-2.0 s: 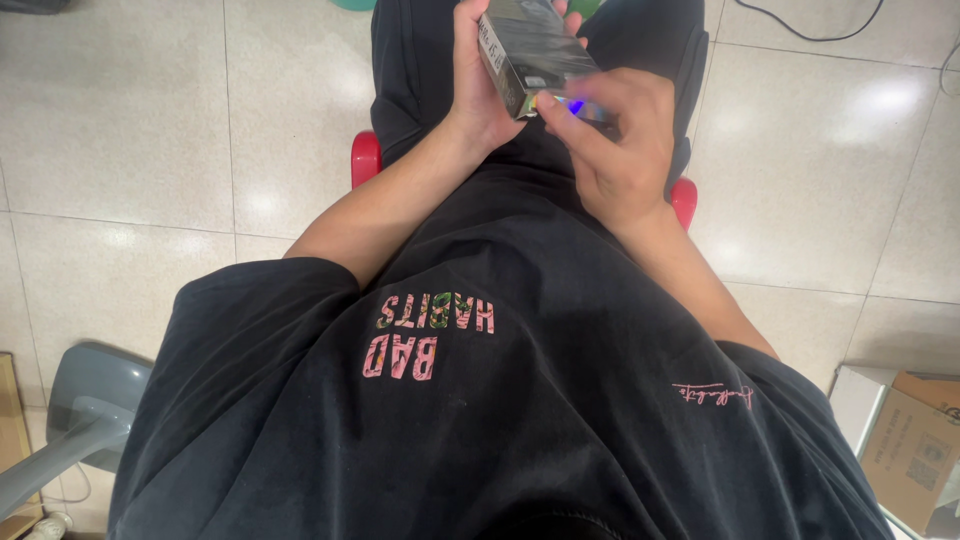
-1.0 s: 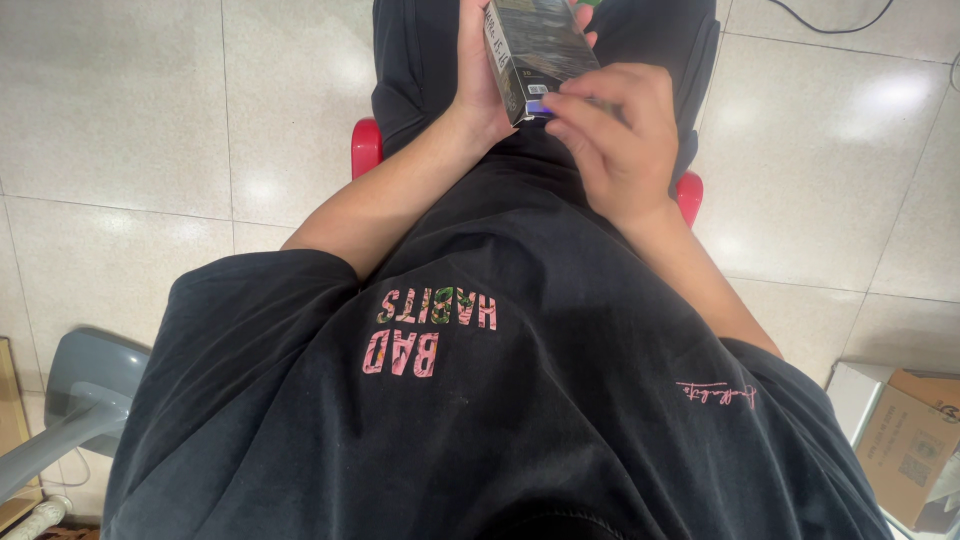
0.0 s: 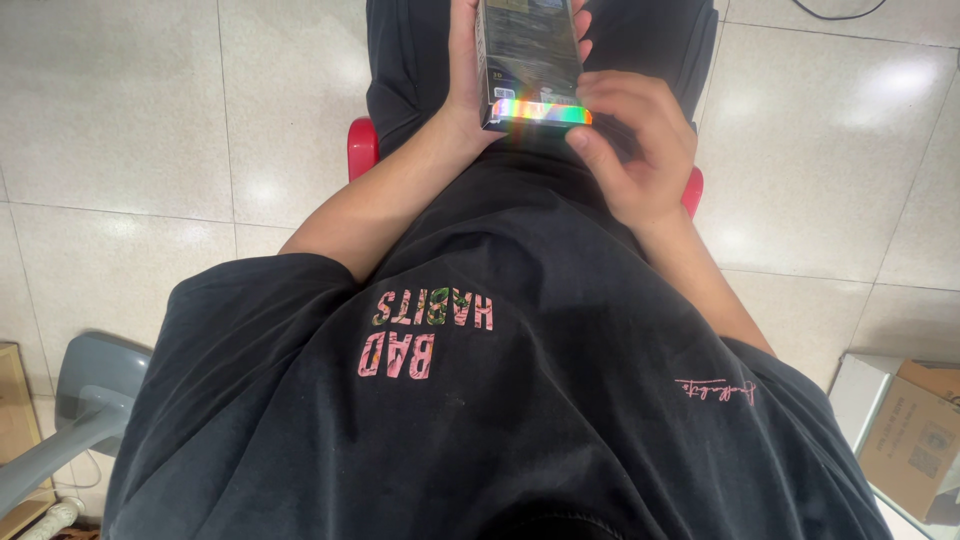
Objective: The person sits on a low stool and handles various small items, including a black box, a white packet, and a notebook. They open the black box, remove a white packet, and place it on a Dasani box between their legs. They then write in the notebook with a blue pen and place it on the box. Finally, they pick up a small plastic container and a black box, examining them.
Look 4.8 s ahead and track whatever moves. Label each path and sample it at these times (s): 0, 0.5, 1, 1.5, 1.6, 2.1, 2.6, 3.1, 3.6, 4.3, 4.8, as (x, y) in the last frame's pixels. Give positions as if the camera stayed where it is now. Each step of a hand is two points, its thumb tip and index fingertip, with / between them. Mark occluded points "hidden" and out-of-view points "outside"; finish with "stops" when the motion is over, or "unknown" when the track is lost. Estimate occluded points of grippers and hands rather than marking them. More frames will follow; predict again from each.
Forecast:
black holographic screen protector box: (531, 54) (528, 56) (529, 61) (532, 48) (535, 40) outside outside outside outside outside outside
left hand: outside outside/(559, 6) outside/(562, 9) outside outside outside outside outside outside outside outside/(611, 8)
right hand: (576, 132)/(584, 112) (572, 132)/(574, 127) (566, 120)/(577, 108) (540, 109)/(546, 72) (550, 76)/(554, 45) outside outside outside outside outside outside

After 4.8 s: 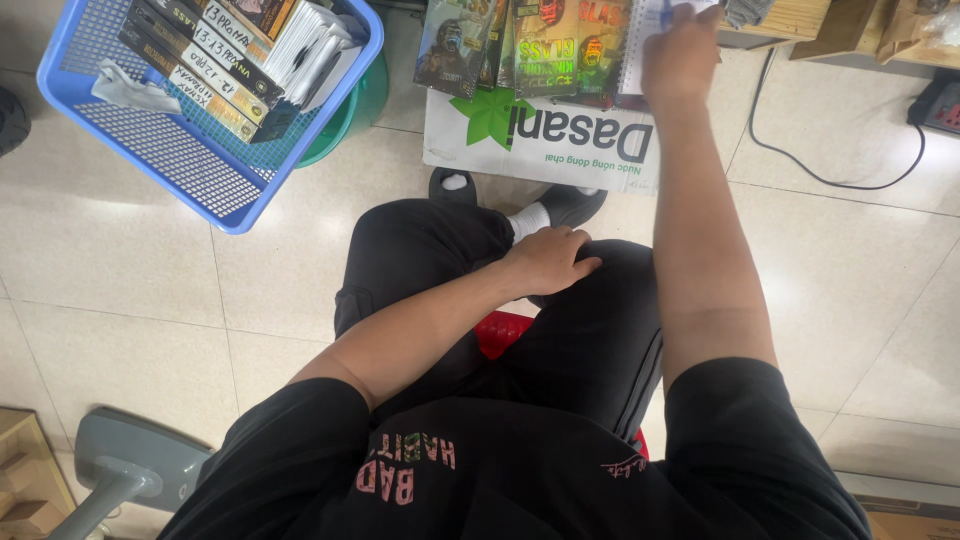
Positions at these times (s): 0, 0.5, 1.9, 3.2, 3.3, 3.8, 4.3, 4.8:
small white spiral notebook: (648, 42) (668, 47) (583, 433) (580, 422) stops
blue ballpoint pen: (667, 18) (717, 98) (648, 476) (629, 425) (628, 424) (624, 414) stops
left hand: (604, 267)/(590, 247) (602, 267)/(587, 252) (558, 457)/(585, 421) (563, 456)/(591, 426) (562, 456)/(591, 424) (560, 457)/(585, 427) stops
right hand: (684, 46)/outside (687, 92)/(695, 101) outside (587, 444)/(592, 443) (586, 443)/(591, 440) stops

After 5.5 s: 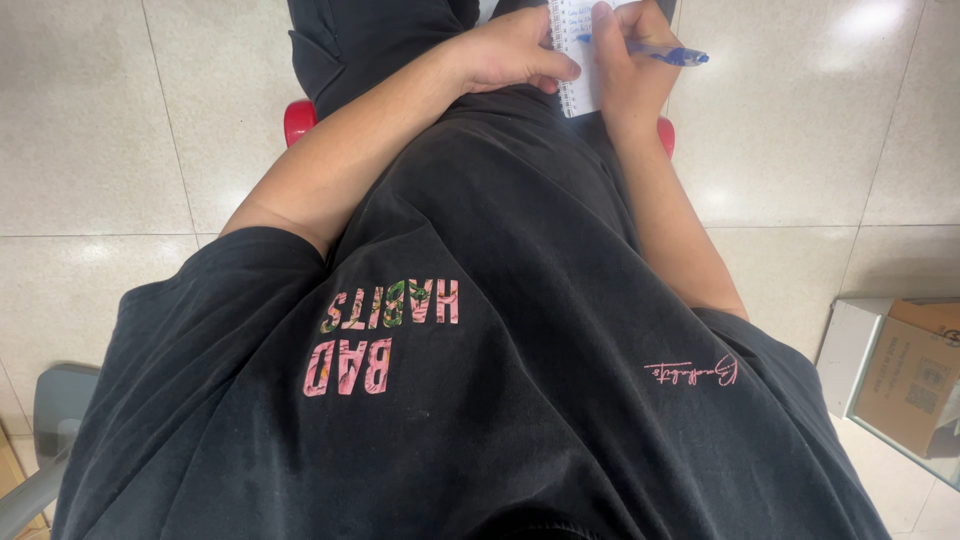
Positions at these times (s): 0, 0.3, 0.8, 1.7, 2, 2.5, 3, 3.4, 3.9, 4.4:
right hand: (608, 12)/(610, 44) (609, 8)/(611, 45) (616, 13)/(621, 50) (623, 9)/(622, 46) (620, 8)/(621, 46) (628, 13)/(620, 45) stops

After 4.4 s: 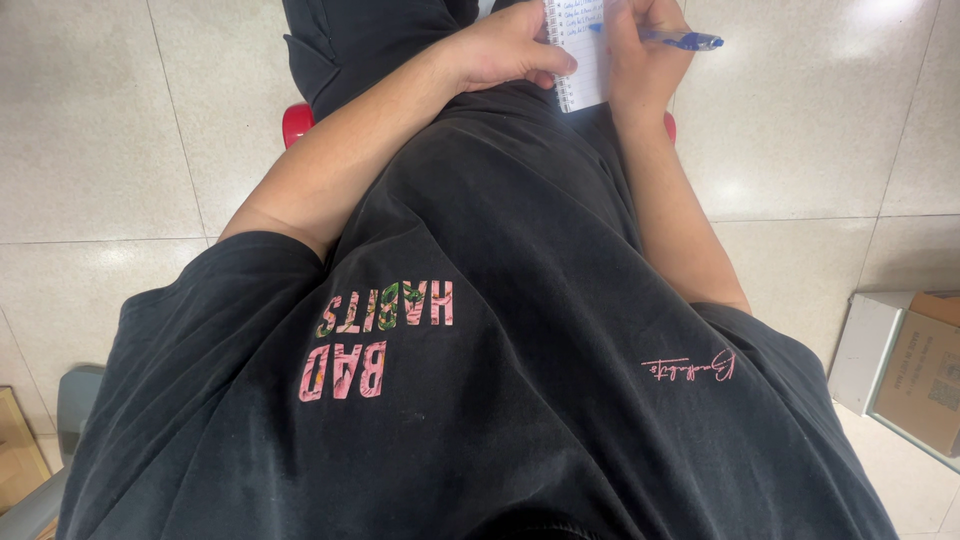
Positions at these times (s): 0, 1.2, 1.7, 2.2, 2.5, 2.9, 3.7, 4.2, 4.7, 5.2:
blue ballpoint pen: (657, 36) (664, 36) (658, 34) (674, 38) (673, 32) (662, 40) (661, 37) (667, 37) stops
right hand: outside/(623, 41) outside/(629, 40) outside/(627, 41) outside outside/(649, 30) outside/(628, 25) outside/(629, 27) outside/(634, 16) outside/(650, 7) outside/(638, 26)

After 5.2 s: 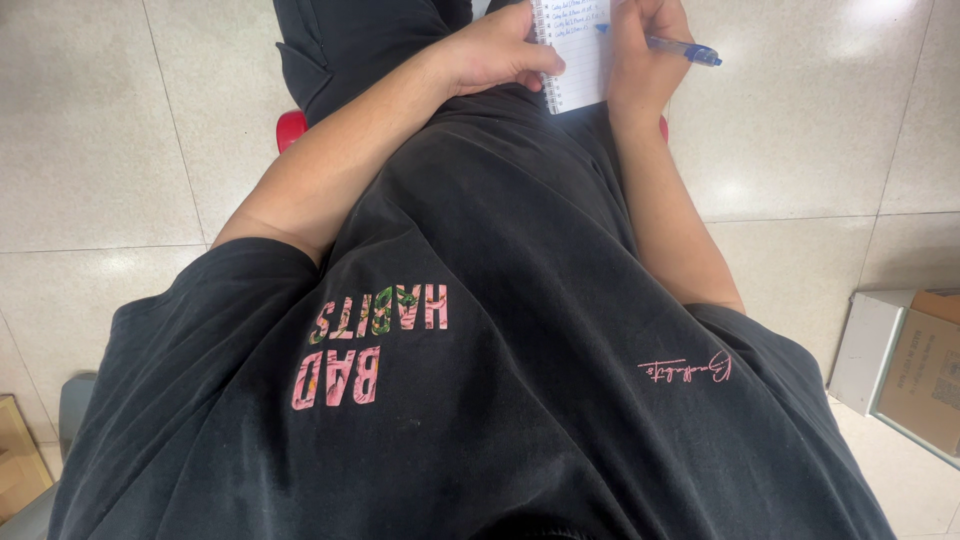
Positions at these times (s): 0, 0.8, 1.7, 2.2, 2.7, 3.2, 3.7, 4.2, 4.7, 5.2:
small white spiral notebook: (578, 42) (580, 40) (580, 36) (582, 25) outside outside outside outside stops
blue ballpoint pen: (660, 44) (664, 46) (659, 38) (686, 39) outside outside outside outside outside outside
left hand: (566, 77)/(585, 46) (568, 76)/(586, 38) (567, 75)/(582, 37) (560, 60)/(581, 17) outside outside outside outside stops
right hand: (633, 3)/(628, 30) outside/(636, 34) outside/(626, 34) outside outside outside outside outside outside outside

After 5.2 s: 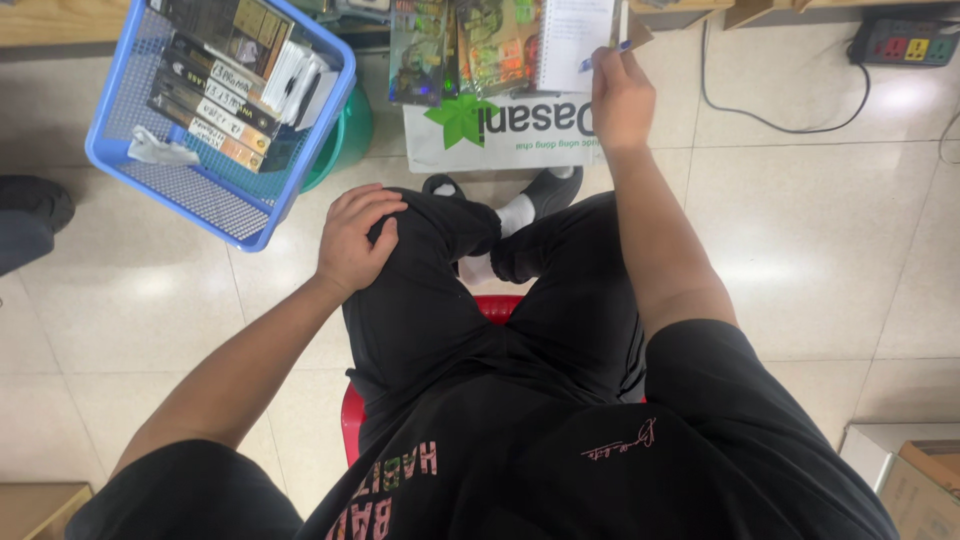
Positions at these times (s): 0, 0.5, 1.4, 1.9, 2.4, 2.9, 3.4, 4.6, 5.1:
blue ballpoint pen: (605, 56) (584, 49) stops
left hand: (394, 228)/(407, 216) (394, 227)/(407, 215) (393, 225)/(406, 213) (355, 347)/(356, 338) (357, 391)/(365, 372) (352, 383)/(363, 371) (362, 360)/(367, 355) unknown
right hand: (602, 63)/(596, 63) (593, 79)/(581, 76) (578, 83)/(609, 29) (666, 342)/(681, 322) (654, 409)/(654, 396) (650, 402)/(654, 389) (643, 381)/(648, 376) unknown

